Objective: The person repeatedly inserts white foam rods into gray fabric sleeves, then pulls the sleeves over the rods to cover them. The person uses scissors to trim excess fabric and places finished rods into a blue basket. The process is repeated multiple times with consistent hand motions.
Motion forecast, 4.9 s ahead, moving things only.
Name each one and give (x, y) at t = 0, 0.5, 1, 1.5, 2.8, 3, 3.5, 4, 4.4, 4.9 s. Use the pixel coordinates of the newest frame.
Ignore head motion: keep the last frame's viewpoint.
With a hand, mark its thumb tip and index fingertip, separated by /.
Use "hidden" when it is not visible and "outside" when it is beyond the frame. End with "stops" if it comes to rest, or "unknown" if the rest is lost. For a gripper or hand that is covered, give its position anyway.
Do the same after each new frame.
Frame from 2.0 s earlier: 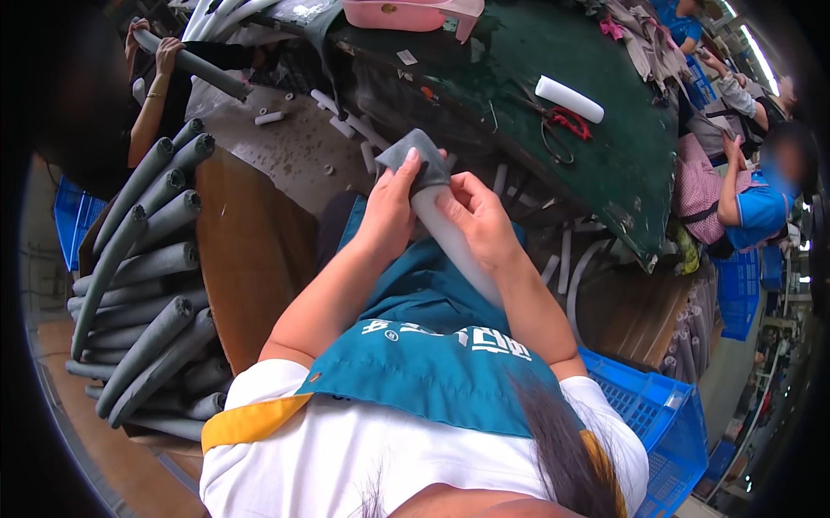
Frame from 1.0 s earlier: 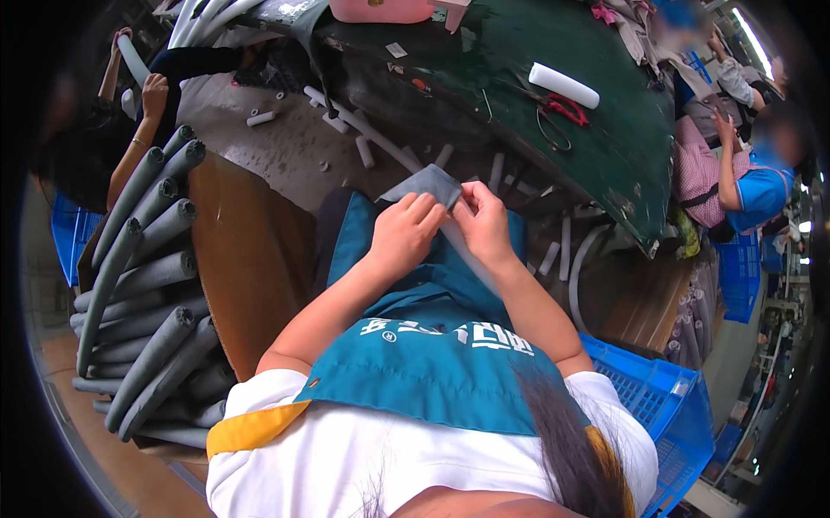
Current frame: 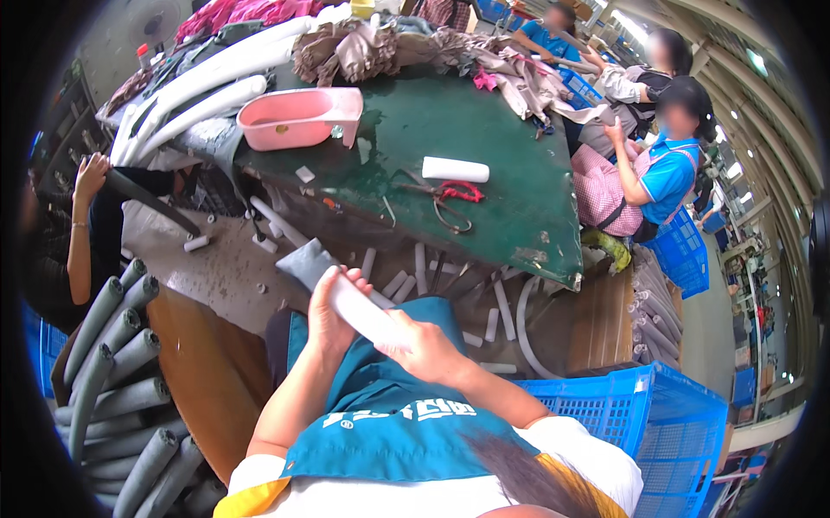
gray fabric sleeve: (306, 263) (321, 293) (319, 291) (284, 287) (302, 294) (311, 284) (315, 290) (325, 325) (318, 319) (326, 322)
long white foam rod: (367, 315) (377, 332) (382, 337) (366, 343) (385, 349) (378, 345) (380, 346) (379, 377) (393, 376) (393, 376)
left hand: (332, 270)/(344, 269) (363, 305)/(370, 309) (357, 300)/(368, 307) (302, 279)/(306, 281) (336, 294)/(332, 288) (345, 296)/(352, 297) (343, 297)/(358, 298) (293, 279)/(303, 276) (290, 276)/(306, 273) (291, 277)/(312, 275)
right hand: (378, 344)/(384, 313) (374, 343)/(386, 334) (362, 332)/(375, 323) (380, 362)/(389, 350) (378, 344)/(384, 336) (380, 352)/(391, 349) (384, 351)/(391, 345) (373, 377)/(381, 364) (384, 370)/(392, 364) (386, 369)/(386, 357)

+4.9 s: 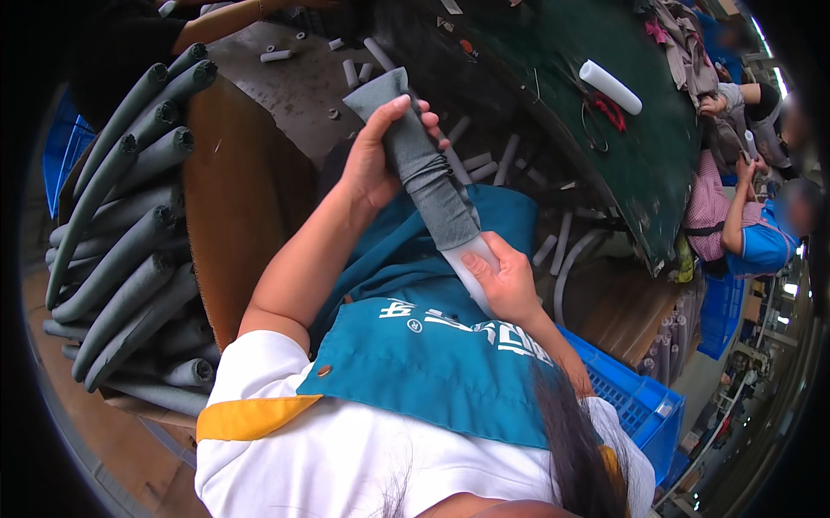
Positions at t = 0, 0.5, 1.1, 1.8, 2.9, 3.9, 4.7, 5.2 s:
gray fabric sleeve: (419, 168) (429, 156) (439, 111) (442, 126) (460, 173) (408, 134) (489, 139) (512, 140)
long white foam rod: (471, 264) (471, 261) (510, 286) (516, 310) (518, 309) (513, 310) (537, 206) (544, 212)
left hand: (401, 99)/(424, 107) (420, 115)/(438, 124) (436, 34)/(474, 58) (445, 95)/(476, 88) (447, 113)/(468, 124) (351, 22)/(392, 40) (502, 147)/(490, 126) (530, 163)/(522, 126)
right hand: (464, 251)/(466, 237) (461, 250)/(463, 237) (447, 231)/(457, 219) (467, 260)/(473, 253) (472, 268)/(478, 261) (444, 265)/(459, 230) (554, 158)/(567, 141) (556, 166)/(562, 163)

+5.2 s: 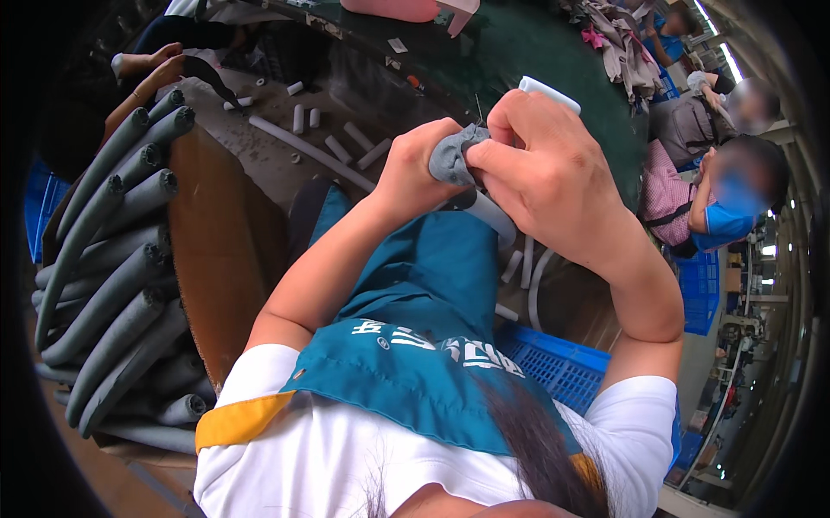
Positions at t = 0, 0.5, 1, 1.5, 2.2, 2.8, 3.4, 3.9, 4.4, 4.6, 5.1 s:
gray fabric sleeve: (454, 158) (476, 173) (404, 146) (444, 166) (473, 163) (507, 191) (536, 186) (492, 168) (373, 160) (386, 181) (384, 188)
long white foam rod: (493, 218) (484, 212) (475, 202) (487, 217) (488, 213) (502, 235) (499, 238) (493, 248) (508, 232) (533, 224) (540, 238)
left hand: (475, 177)/(464, 146) (468, 183)/(471, 160) (419, 159)/(412, 143) (460, 180)/(450, 155) (480, 177)/(474, 150) (515, 205)/(517, 173) (542, 206)/(538, 176) (503, 215)/(490, 167) (318, 120)/(319, 114) (332, 149)/(331, 136) (294, 146)/(297, 137)
right hand: (491, 172)/(494, 168) (509, 224)/(502, 198) (568, 175)/(609, 184) (470, 186)/(480, 165) (499, 179)/(512, 187) (517, 202)/(519, 223) (549, 191)/(567, 223) (501, 149)/(526, 184) (428, 208)/(451, 151) (467, 199)/(472, 177) (456, 213)/(471, 192)

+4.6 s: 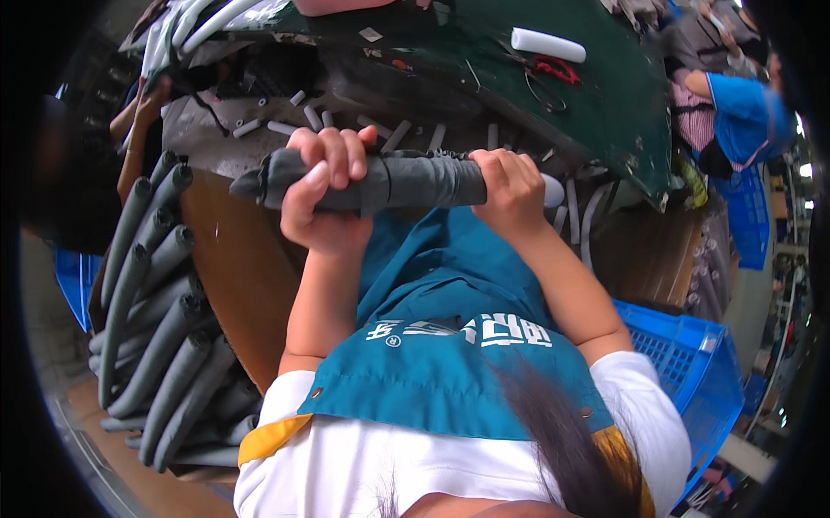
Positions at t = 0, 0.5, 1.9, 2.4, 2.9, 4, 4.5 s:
gray fabric sleeve: (383, 181) (380, 191) (419, 180) (426, 198) (412, 296) (400, 282) (340, 278)
long white foam rod: (551, 192) (567, 206) (512, 178) (552, 201) (574, 206) (549, 195) (463, 149)
left hand: (307, 174)/(306, 159) (264, 188)/(268, 174) (139, 141)/(122, 143) (398, 235)/(405, 187) (461, 290)/(445, 266) (472, 238)/(455, 251) (396, 183)/(402, 210)
right hand: (482, 173)/(479, 151) (475, 190)/(481, 167) (545, 219)/(555, 211) (492, 212)/(545, 157) (476, 217)/(476, 212) (463, 223)/(463, 204) (542, 86)/(541, 57)

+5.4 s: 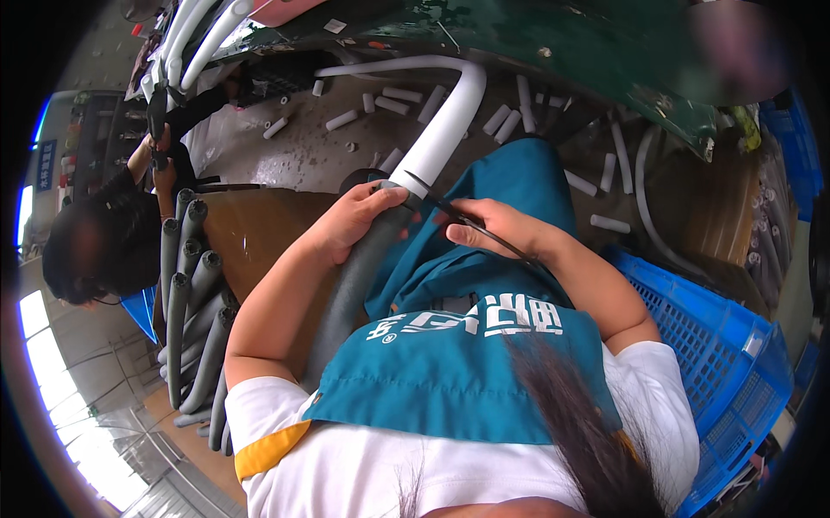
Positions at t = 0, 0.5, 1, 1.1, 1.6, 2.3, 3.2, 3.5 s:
gray fabric sleeve: (357, 275) (367, 276) (370, 272) (368, 270) (368, 270) (427, 218) (304, 281) (255, 305)
long white foam rod: (447, 127) (454, 132) (386, 112) stops
red-handled scissors: (469, 225) (470, 223) (474, 222) (483, 223) (578, 36) (592, 40) stops
left hand: (403, 187)/(413, 195) (418, 199)/(420, 198) (421, 192)/(423, 197) (414, 190)/(419, 195) (401, 194)/(423, 199) (436, 264)/(434, 211) (340, 283)/(359, 205) (366, 279)/(370, 224)
right hand: (446, 236)/(443, 225) (444, 227)/(445, 231) (453, 230)/(469, 242) (464, 232)/(480, 243) (590, 56)/(590, 23) (480, 154)/(485, 157) (448, 201)/(444, 189) (395, 248)/(390, 241)

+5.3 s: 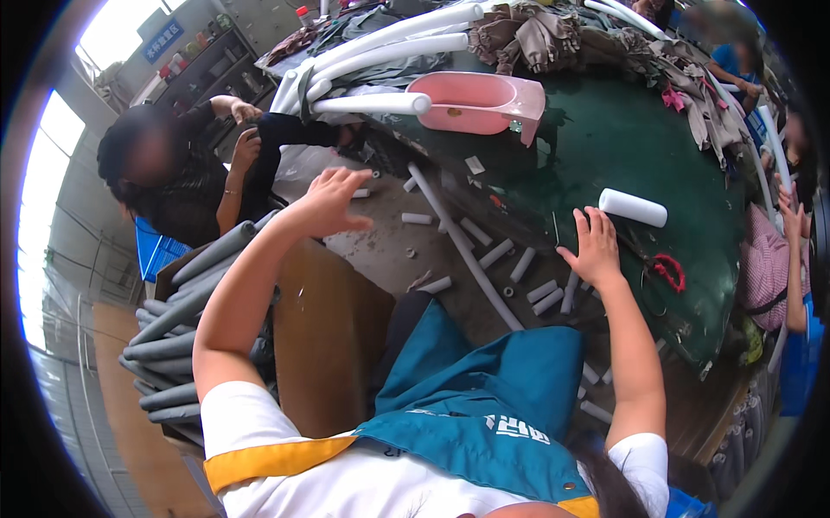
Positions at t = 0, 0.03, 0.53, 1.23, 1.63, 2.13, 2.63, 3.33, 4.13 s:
long white foam rod: (367, 104) (367, 104) (386, 152) (399, 142) stops
gray fabric sleeve: hidden hidden hidden hidden (417, 72) (400, 81) (442, 109) (454, 116) (420, 76)
left hand: (357, 218)/(360, 165) (366, 193)/(365, 138) (409, 177)/(423, 156) (396, 105)/(389, 90) (423, 83)/(403, 54) (404, 83)/(398, 74) (458, 108)/(455, 101) (451, 110)/(464, 118) (448, 51)/(430, 51)
right hand: (563, 249)/(577, 210) (562, 249)/(575, 210) (563, 248)/(575, 213) (568, 265)/(576, 218) (568, 277)/(575, 222) (566, 280)/(574, 221) (563, 265)/(574, 215) stops

